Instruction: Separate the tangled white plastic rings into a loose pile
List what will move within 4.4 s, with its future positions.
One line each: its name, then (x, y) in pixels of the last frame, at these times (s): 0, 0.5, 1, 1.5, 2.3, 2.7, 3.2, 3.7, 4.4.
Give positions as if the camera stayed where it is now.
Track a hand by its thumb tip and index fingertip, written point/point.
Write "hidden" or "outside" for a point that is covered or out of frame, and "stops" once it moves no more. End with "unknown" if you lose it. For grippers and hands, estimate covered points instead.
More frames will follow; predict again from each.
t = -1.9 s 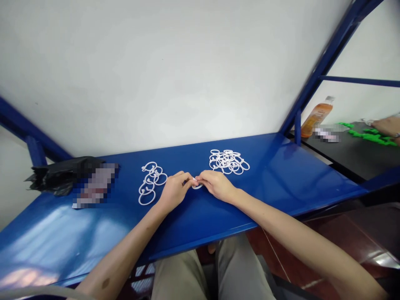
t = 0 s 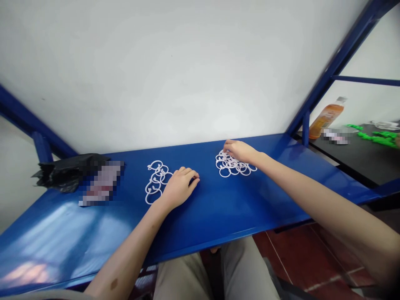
white plastic ring: hidden hidden hidden (190, 172) (199, 178) (194, 179) (199, 176) (201, 178) (223, 157)
left hand: (198, 178)/(199, 180) (186, 169)/(187, 168) (175, 170)/(176, 168) (189, 175)/(196, 175) (189, 174)/(191, 174) (195, 171)/(196, 170) (199, 170)/(197, 170) (200, 174)/(203, 173) (181, 176)/(188, 170)
right hand: (228, 151)/(224, 154) (223, 158)/(218, 159) (204, 179)/(202, 180) (204, 180)/(201, 178) (202, 183)/(202, 182) (201, 184)/(197, 181) (204, 175)/(203, 174) (203, 178)/(203, 179) (223, 154)/(224, 158)

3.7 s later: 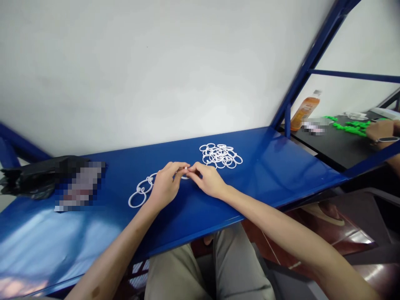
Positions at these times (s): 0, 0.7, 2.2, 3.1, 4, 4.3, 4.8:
white plastic ring: (186, 173) (210, 152) hidden hidden hidden hidden hidden
white plastic ring: hidden (172, 171) (184, 174) (224, 147) (217, 145) (215, 145) hidden
white plastic ring: hidden hidden hidden (168, 178) (173, 170) (175, 172) (180, 173)
left hand: (184, 169)/(188, 169) (167, 173)/(174, 167) (180, 170)/(182, 173) (167, 173)/(168, 174) (169, 166)/(170, 166) (171, 167)/(172, 168) (177, 168)/(177, 169)
right hand: (188, 173)/(188, 174) (209, 149)/(211, 153) (187, 173)/(184, 175) (226, 146)/(224, 145) (218, 143)/(216, 143) (217, 142)/(216, 144) (190, 162)/(189, 161)

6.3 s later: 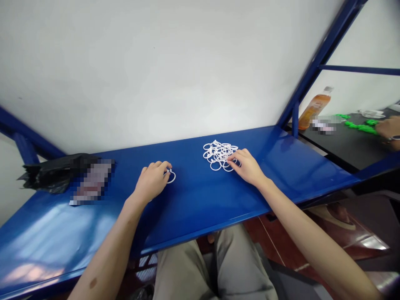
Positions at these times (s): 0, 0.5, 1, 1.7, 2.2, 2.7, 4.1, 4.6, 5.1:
white plastic ring: (169, 176) (171, 175) (180, 167) (185, 172) (183, 169) (185, 170) (188, 170) (225, 160) (220, 169)
left hand: (169, 172)/(172, 169) (172, 169)/(170, 172) (178, 162)/(174, 165) (183, 169)/(181, 172) (182, 166)/(181, 165) (183, 166)/(181, 166) (182, 166)/(183, 163) (175, 176)/(180, 172) (177, 175)/(180, 172)
right hand: (230, 161)/(229, 162) (228, 159)/(227, 160) (183, 171)/(183, 163) (186, 171)/(188, 173) (185, 169)/(184, 166) (187, 166)/(187, 167) (192, 165)/(190, 164) (224, 158)/(222, 159) (223, 163)/(222, 164)

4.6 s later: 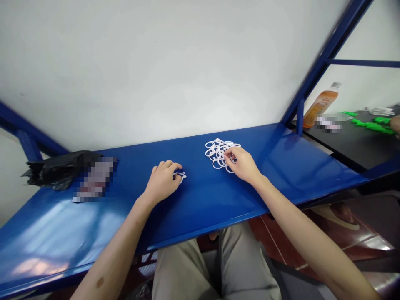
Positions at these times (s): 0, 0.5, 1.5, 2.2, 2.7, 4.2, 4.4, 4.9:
white plastic ring: (227, 158) (222, 168) (222, 170) (222, 170) (222, 170) hidden hidden hidden
white plastic ring: (177, 178) (177, 177) (184, 174) (180, 162) (185, 168) hidden hidden hidden
white plastic ring: hidden hidden hidden (169, 183) hidden (181, 179) (182, 175) (179, 169)
left hand: (176, 174)/(182, 170) (178, 173)/(182, 170) (180, 169)/(180, 171) (177, 159)/(176, 158) (181, 165)/(181, 166) (179, 173)/(180, 172) (185, 169)/(184, 167) (182, 161)/(176, 161)
right hand: (226, 156)/(225, 157) (225, 162)/(224, 162) (224, 160)/(224, 162) (184, 161)/(181, 157) (187, 168)/(184, 170) (205, 155)/(204, 158) (185, 175)/(186, 170) (185, 174)/(187, 167)

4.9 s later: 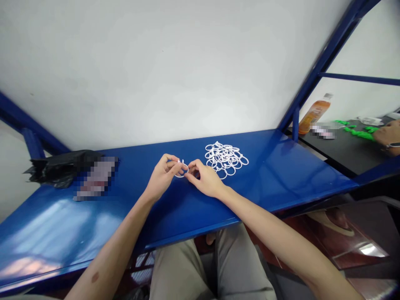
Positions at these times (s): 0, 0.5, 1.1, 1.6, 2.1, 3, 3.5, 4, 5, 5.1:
white plastic ring: (180, 170) (187, 173) (190, 175) (189, 175) (187, 174) (184, 172) (200, 155) (207, 156) (200, 159) (200, 158)
left hand: (183, 162)/(177, 162) (188, 168)/(185, 165) (190, 172)/(185, 172) (187, 169)/(181, 173) (186, 166)/(181, 172) (184, 168)/(184, 169) (185, 168)/(184, 162) (187, 174)/(182, 164) stops
right hand: (186, 175)/(187, 168) (191, 170)/(190, 171) (190, 169)/(187, 170) (191, 167)/(188, 165) (189, 170)/(187, 167) (190, 168)/(189, 163) (205, 153)/(202, 154) (212, 151)/(211, 152) (191, 172)/(191, 171) (196, 167)/(195, 160)

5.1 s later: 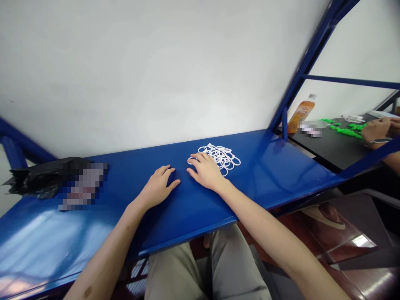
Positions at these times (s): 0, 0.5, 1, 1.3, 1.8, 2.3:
right hand: (188, 170)/(188, 163) (199, 161)/(208, 150) (200, 159)/(210, 150) (200, 159)/(210, 150) (202, 157)/(212, 150) (202, 156)/(209, 148)

